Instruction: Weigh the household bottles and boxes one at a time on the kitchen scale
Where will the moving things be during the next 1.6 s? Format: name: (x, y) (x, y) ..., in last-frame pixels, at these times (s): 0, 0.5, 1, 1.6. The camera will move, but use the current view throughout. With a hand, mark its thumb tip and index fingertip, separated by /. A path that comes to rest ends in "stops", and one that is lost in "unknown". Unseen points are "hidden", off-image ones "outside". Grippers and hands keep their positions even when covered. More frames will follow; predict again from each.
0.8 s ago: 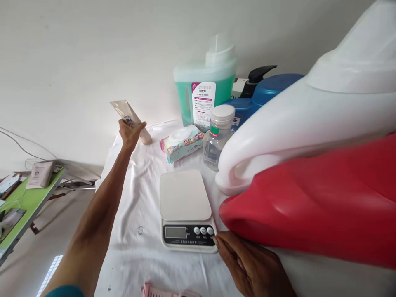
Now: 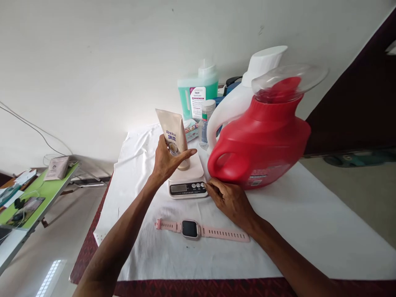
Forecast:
left hand: (194, 149)/(174, 141) (153, 161)/(158, 161) (161, 166)/(164, 171) (166, 168)/(166, 169)

